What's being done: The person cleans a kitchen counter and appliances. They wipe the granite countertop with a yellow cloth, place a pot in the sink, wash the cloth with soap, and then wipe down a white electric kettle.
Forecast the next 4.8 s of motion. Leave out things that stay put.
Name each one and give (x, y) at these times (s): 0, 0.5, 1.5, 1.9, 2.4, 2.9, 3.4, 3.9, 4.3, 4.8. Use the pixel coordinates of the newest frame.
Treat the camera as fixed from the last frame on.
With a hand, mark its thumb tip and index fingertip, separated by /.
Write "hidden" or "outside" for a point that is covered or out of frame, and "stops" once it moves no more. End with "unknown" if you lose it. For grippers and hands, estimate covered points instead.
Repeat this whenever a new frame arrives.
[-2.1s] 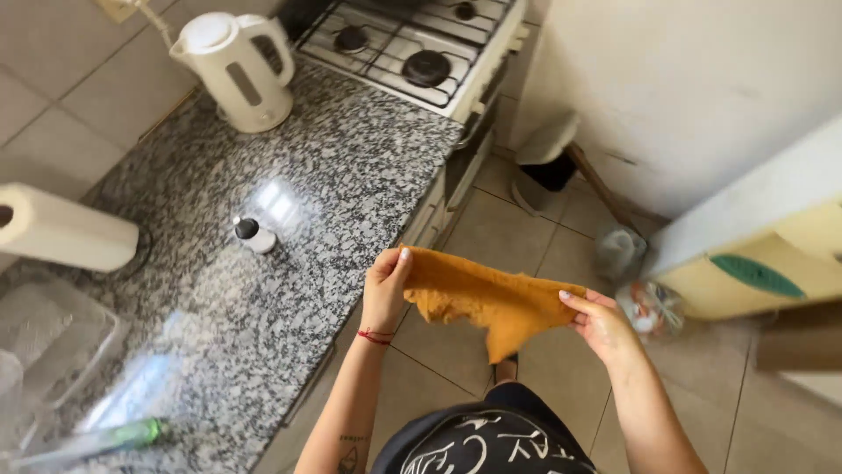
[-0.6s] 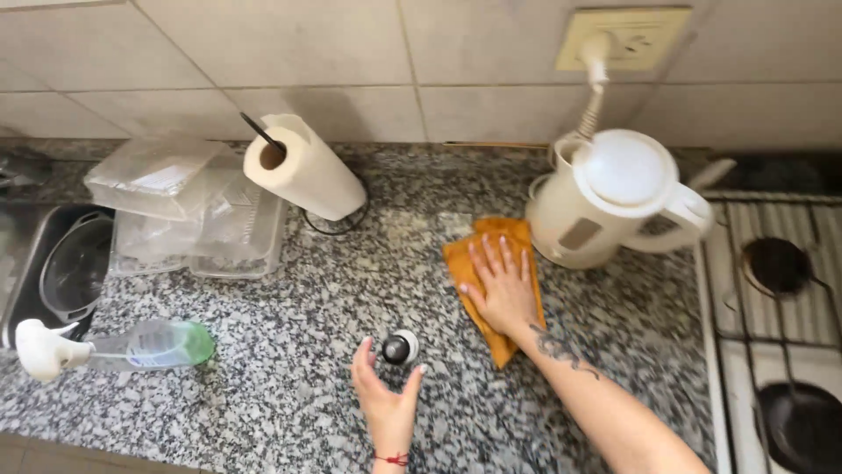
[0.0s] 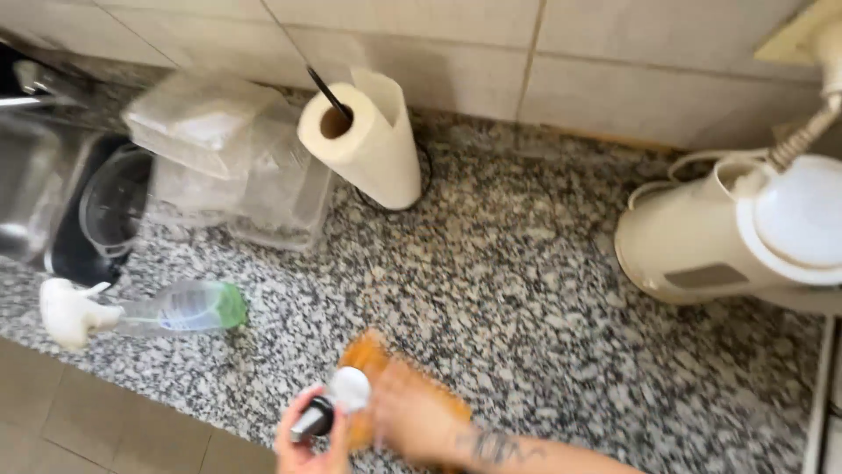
orange-yellow cloth: (395, 395) (449, 350) (653, 365) (762, 328) (735, 369) (553, 242) (776, 270) (781, 305) outside outside
white electric kettle: (743, 234) (743, 234) (743, 234) (743, 234) (647, 292) (489, 347) (500, 342) (532, 308) (541, 317) (608, 282)
small white shaker with black cap: (331, 403) (318, 404) (332, 335) stops
left hand: (343, 411)/(316, 398) (329, 410)/(301, 391) (353, 349)/(291, 326) (761, 330)/(754, 273) (712, 358)/(786, 264) (522, 413)/(549, 325) (556, 411)/(554, 322) (600, 370)/(603, 283) (606, 372)/(608, 289) (690, 336)/(724, 263)
right hand: (386, 405)/(368, 388) (445, 338)/(443, 317) (633, 349)/(628, 310) (745, 298)/(759, 275) (689, 350)/(706, 311) (520, 242)/(511, 206) (740, 247)/(745, 213) (755, 282)/(801, 259) (747, 458)/(794, 433) outside

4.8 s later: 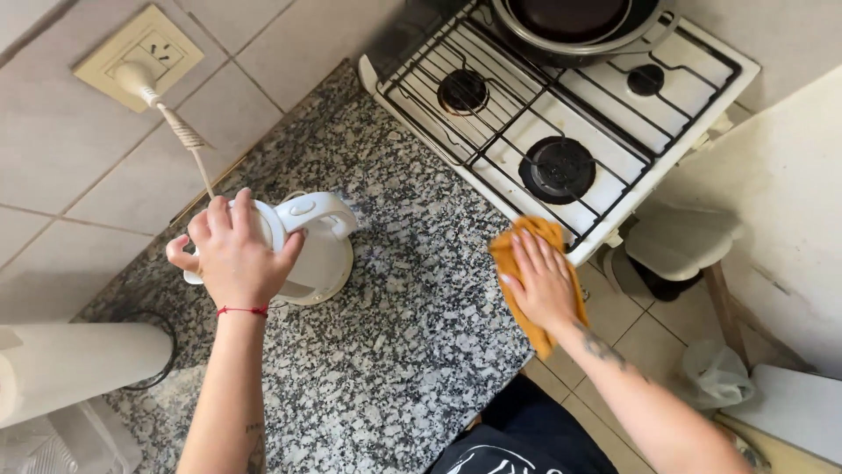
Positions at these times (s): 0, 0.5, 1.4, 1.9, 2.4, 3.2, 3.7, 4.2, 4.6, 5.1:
orange-yellow cloth: (537, 279) (559, 284) (490, 322) (370, 154) (391, 268) (378, 309) (362, 299) (369, 316) (380, 319) (359, 290)
white electric kettle: (276, 250) (280, 244) (280, 238) (257, 229) (270, 245) (309, 313) (309, 308) (315, 313) (316, 312) (307, 303)
left hand: (300, 235)/(248, 194) (304, 227)/(254, 192) (310, 219)/(250, 183) (282, 206)/(240, 181) (283, 209)/(242, 185) (283, 294)/(268, 263) (287, 292)/(274, 265) stops
right hand: (503, 278)/(513, 241) (528, 280)/(535, 246) (479, 353)/(457, 321) (341, 173)/(324, 155) (352, 274)/(342, 244) (379, 293)/(369, 276) (350, 294)/(344, 284) (359, 293)/(350, 290) (385, 310)/(375, 320) (373, 322)/(358, 321)

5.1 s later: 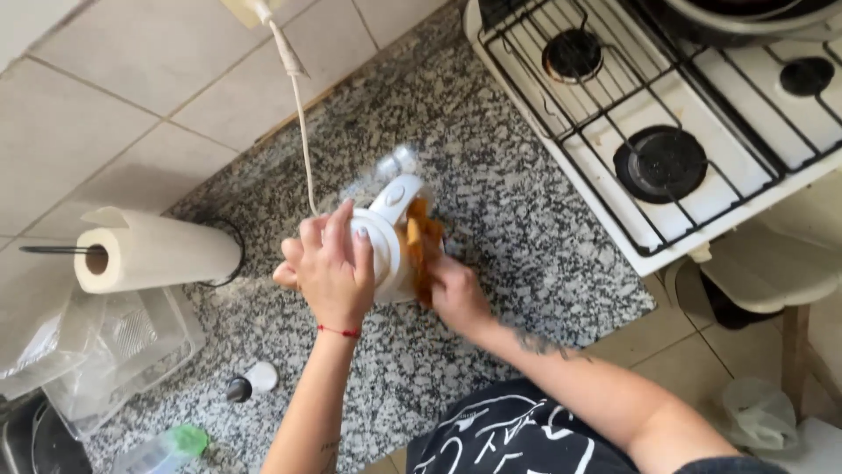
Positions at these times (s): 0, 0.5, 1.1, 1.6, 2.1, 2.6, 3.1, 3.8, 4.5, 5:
orange-yellow cloth: (422, 250) (416, 257) (390, 249) (369, 242) (356, 280) (411, 351) (401, 250) (414, 326) (432, 266) (410, 253)
white electric kettle: (376, 253) (370, 245) (359, 251) (354, 269) (341, 270) (341, 289) (330, 289) (337, 283) (378, 256) (372, 254)
left hand: (364, 238)/(349, 215) (350, 233)/(343, 208) (338, 240)/(314, 207) (356, 303)/(282, 279) (340, 316)/(257, 309) (395, 350)/(403, 327) (335, 332)/(301, 314) (325, 327)/(280, 313) (351, 238)/(365, 210) (354, 234)/(367, 211)
right hand: (431, 283)/(416, 279) (411, 300)/(401, 290) (386, 284)/(396, 272) (309, 281)/(298, 244) (356, 344)/(331, 326) (423, 362)/(432, 297) (386, 242)/(379, 195) (421, 331)/(402, 319) (430, 227)/(419, 218) (406, 224)/(393, 210)

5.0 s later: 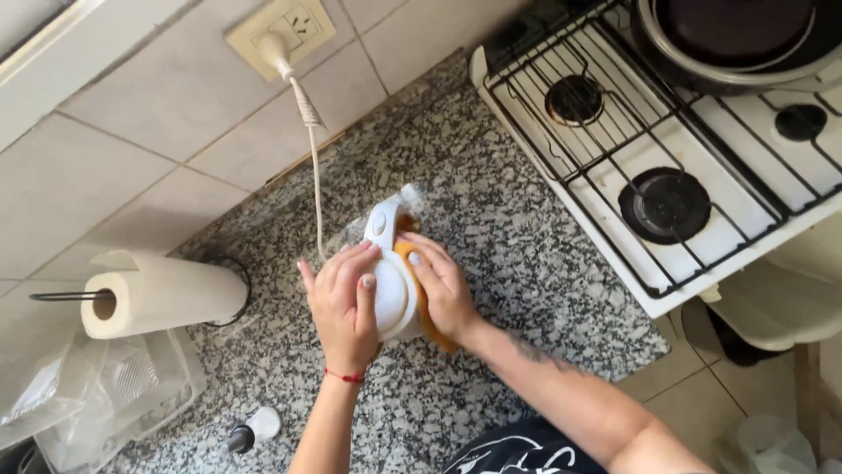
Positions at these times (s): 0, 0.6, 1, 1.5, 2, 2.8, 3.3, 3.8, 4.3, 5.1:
orange-yellow cloth: (421, 283) (412, 288) (428, 288) (419, 300) (426, 300) (417, 294) (423, 272) (439, 293) (445, 284) (442, 280)
left hand: (369, 270)/(380, 244) (352, 271)/(361, 247) (356, 269)/(350, 242) (360, 266)/(350, 240) (356, 269)/(349, 243) (355, 270)/(351, 245) (374, 269)/(362, 239) (372, 254)/(370, 232) stops
right hand: (417, 254)/(404, 240) (414, 308)/(409, 265) (396, 244)/(380, 216) (395, 260)/(387, 225) (436, 254)/(423, 244) (423, 286)/(412, 250) (405, 231)/(383, 224) (437, 272)/(431, 252) (444, 261)/(433, 245) (442, 252)/(429, 241)

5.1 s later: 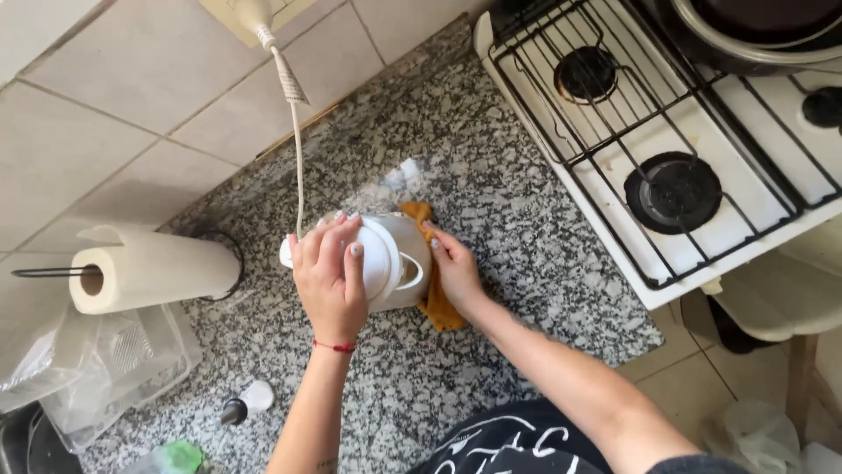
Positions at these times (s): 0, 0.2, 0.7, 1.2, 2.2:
orange-yellow cloth: (434, 270) (399, 233) (397, 233) (405, 314) (426, 270)
left hand: (361, 247)/(361, 224) (362, 247)/(361, 225) (361, 248)/(358, 224) (359, 245)/(352, 222) (330, 262)/(333, 228)
right hand: (434, 241)/(422, 228) (405, 235)/(390, 219) (358, 204)/(337, 209) (412, 283)/(421, 246) (419, 230)/(408, 224)

